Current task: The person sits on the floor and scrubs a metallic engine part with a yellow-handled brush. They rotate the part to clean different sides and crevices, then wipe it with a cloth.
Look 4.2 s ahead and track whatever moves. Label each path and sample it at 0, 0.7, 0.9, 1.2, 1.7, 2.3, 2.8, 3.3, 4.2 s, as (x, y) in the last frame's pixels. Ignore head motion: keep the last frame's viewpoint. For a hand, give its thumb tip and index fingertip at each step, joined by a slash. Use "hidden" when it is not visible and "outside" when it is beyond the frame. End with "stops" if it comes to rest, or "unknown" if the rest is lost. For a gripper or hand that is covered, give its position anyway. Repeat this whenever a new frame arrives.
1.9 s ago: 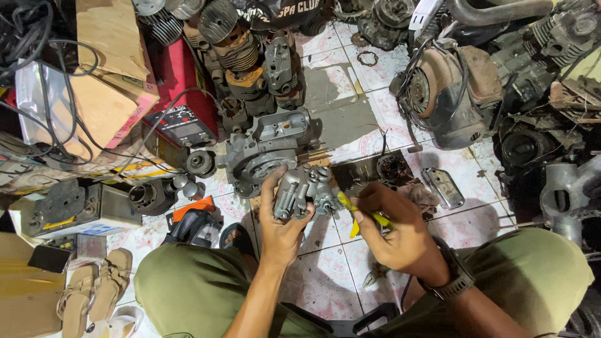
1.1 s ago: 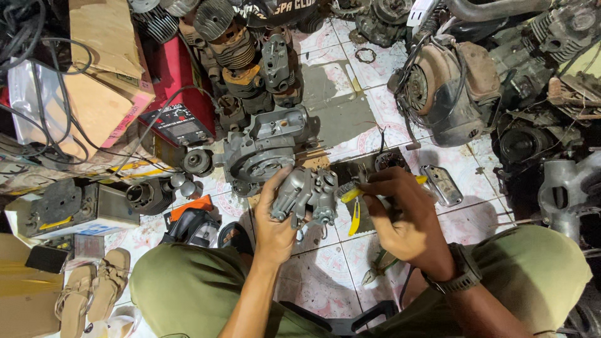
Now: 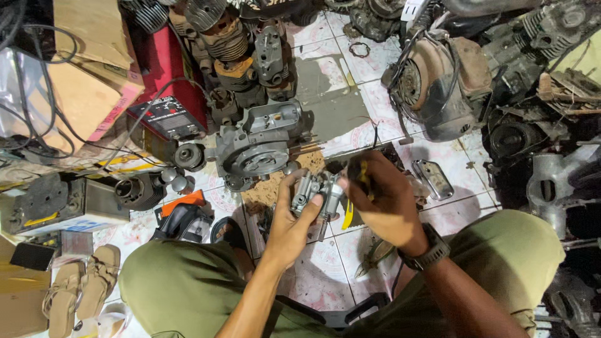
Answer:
silver metal carburetor: (316, 194) (330, 199) (331, 199) (329, 198) (321, 198) (315, 191) (323, 197) stops
yellow-handled wire brush: (364, 177) (364, 160) (362, 159) (360, 158) (358, 158) (350, 154) (360, 151) (367, 149) (360, 155)
left hand: (320, 202)/(305, 176) (336, 220)/(321, 176) (298, 205)/(317, 178) (303, 202)/(317, 177) (294, 195)/(316, 175) (287, 180)/(321, 169) (289, 180)/(334, 181) (292, 185)/(332, 179) (296, 190)/(326, 176)
right hand: (342, 183)/(351, 188) (351, 162)/(360, 181) (348, 161)/(357, 180) (346, 161)/(356, 179) (342, 160)/(354, 177) (343, 157)/(344, 170) (341, 155)/(343, 168) (336, 152)/(348, 173) (336, 160)/(352, 183)

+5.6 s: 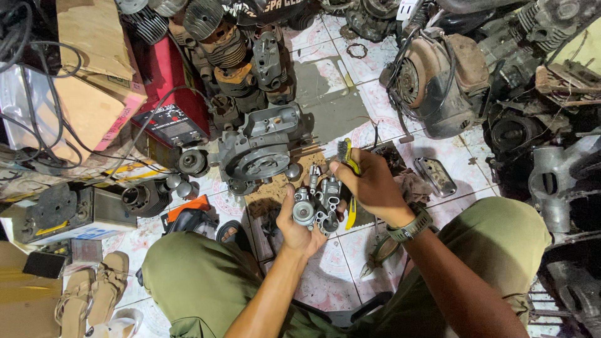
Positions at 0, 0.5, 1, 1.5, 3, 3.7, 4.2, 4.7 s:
silver metal carburetor: (316, 201) (317, 204) (331, 212) (331, 215) (313, 206) (305, 210) (300, 211) (293, 211)
yellow-handled wire brush: (350, 161) (353, 163) (388, 163) (382, 167) (364, 160) (366, 174) (363, 181) (358, 187)
left hand: (288, 186)/(320, 181) (289, 186)/(322, 183) (306, 196)/(339, 177) (308, 202)/(336, 180) (282, 188)/(325, 183) (274, 203)/(322, 173) (269, 203)/(315, 172) (261, 200)/(305, 177)
right hand: (338, 165)/(351, 183) (334, 169)/(348, 184) (365, 170)/(367, 178) (355, 173)/(365, 184) (342, 170)/(357, 183) (365, 186)/(377, 179) (362, 188)/(367, 183) (360, 193)/(363, 189)

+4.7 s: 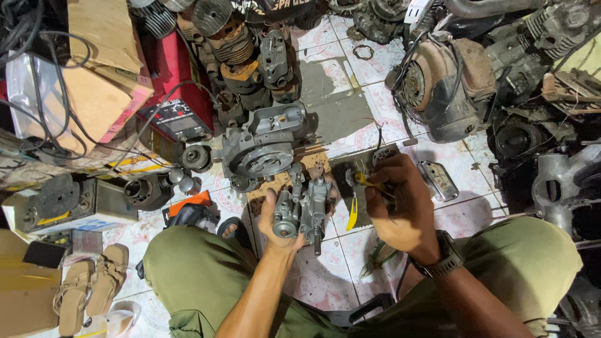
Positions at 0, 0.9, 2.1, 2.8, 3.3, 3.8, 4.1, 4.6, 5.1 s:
silver metal carburetor: (300, 207) (309, 189) (302, 195) (306, 198) (308, 190) (309, 194) (312, 200) (308, 195) (306, 193)
yellow-handled wire brush: (369, 184) (355, 163) (353, 171) (353, 177) (355, 168) (359, 168) (349, 177) (360, 171) (358, 170)
left hand: (269, 195)/(313, 173) (277, 195)/(313, 169) (274, 180)/(304, 166) (277, 182)/(308, 171) (285, 180)/(313, 169) (283, 181)/(305, 169) (289, 184)/(307, 174) (281, 181)/(302, 172) (282, 179)/(307, 170)
right hand: (370, 190)/(374, 186) (352, 180)/(354, 166) (354, 181)/(355, 173) (354, 184)/(355, 178) (355, 176)/(358, 168) (361, 174)/(361, 167) (348, 183)/(347, 179) (357, 177)/(359, 171) (357, 174)/(358, 169)

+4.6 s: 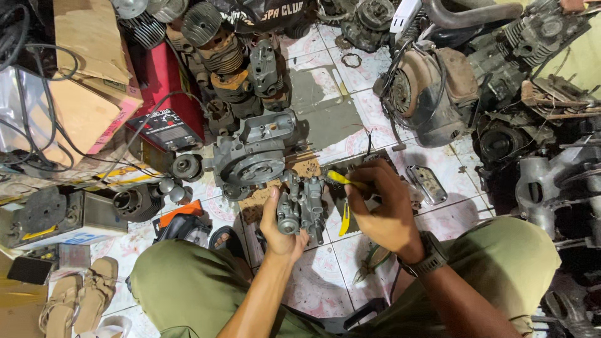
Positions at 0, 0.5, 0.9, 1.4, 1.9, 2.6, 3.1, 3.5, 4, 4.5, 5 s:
silver metal carburetor: (300, 207) (299, 204) (298, 204) (298, 195) (304, 192) (298, 185) (321, 207) (308, 201) (305, 198) (302, 199) (308, 200)
yellow-handled wire brush: (351, 183) (348, 183) (349, 182) (350, 178) (357, 167) (367, 184) (370, 169) (364, 170) (358, 177) (368, 170) (366, 170)
left hand: (274, 193)/(295, 183) (275, 191)/(300, 181) (274, 189)/(305, 181) (261, 194)/(310, 179) (277, 186)/(315, 180) (263, 171)/(307, 160) (293, 195)/(329, 187) (279, 185)/(316, 178) (280, 182)/(309, 180) (280, 188)/(305, 182) (283, 183)/(315, 177)
right hand: (348, 189)/(350, 184) (348, 187)/(348, 182) (348, 187)/(348, 182) (349, 187)/(350, 177) (366, 180)/(363, 175) (367, 198)/(373, 186) (359, 186)/(363, 181) (358, 181)/(359, 176) (355, 188)/(354, 186) (361, 181)/(357, 181) (360, 182)/(361, 178)

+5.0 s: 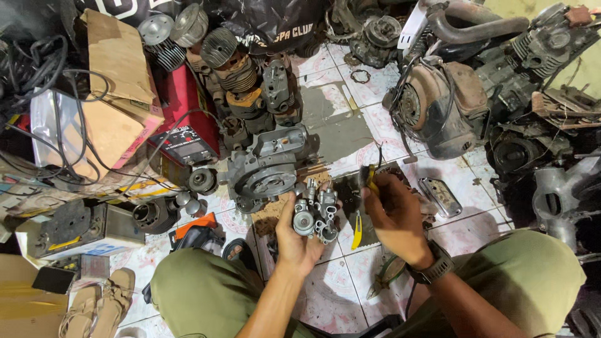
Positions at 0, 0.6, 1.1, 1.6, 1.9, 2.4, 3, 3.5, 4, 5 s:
silver metal carburetor: (316, 212) (306, 214) (310, 217) (310, 218) (309, 217) (311, 217) (314, 220) (313, 227) (311, 229) (308, 216)
yellow-handled wire brush: (371, 183) (357, 197) (362, 204) (365, 200) (362, 195) (358, 195) (358, 201) (358, 207) (362, 209) (361, 194)
left hand: (291, 196)/(322, 191) (282, 199)/(311, 185) (283, 195)/(310, 186) (286, 204)/(305, 198) (286, 206)/(302, 198) (288, 201)/(304, 190) (291, 206)/(310, 193) (293, 211)/(307, 193) (288, 215)/(305, 192) (284, 247)/(300, 191)
right hand: (366, 194)/(366, 191) (358, 207)/(361, 198) (350, 212)/(352, 219) (357, 209)/(360, 217) (363, 200)/(364, 202) (361, 201)/(358, 198) (349, 207)/(350, 215) (353, 219)/(358, 223) (354, 220)/(361, 228) (360, 200)/(355, 196)

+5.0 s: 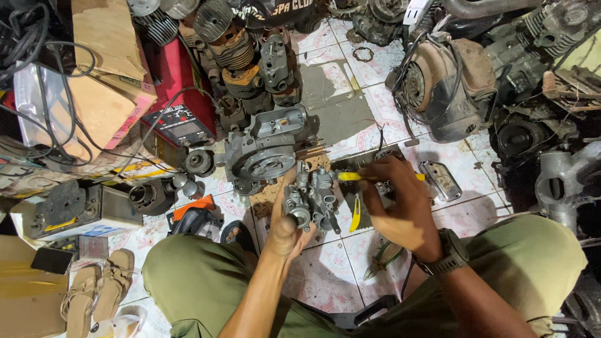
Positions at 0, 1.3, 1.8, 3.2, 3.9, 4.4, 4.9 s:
silver metal carburetor: (310, 199) (311, 193) (314, 195) (307, 197) (305, 195) (295, 196) (307, 195)
yellow-handled wire brush: (366, 177) (373, 179) (364, 183) (343, 203) (343, 220) (364, 185) (355, 193)
left hand: (285, 231)/(302, 173) (301, 211)/(302, 173) (314, 221)/(307, 167) (277, 191)/(305, 181) (277, 193)/(301, 187) (258, 187)/(287, 176) (264, 185)/(310, 182)
right hand: (365, 183)/(360, 178) (369, 190)/(370, 197) (363, 193)/(358, 196) (342, 203)/(345, 206) (336, 221)/(343, 231) (366, 201)/(369, 197) (350, 199)/(347, 196)

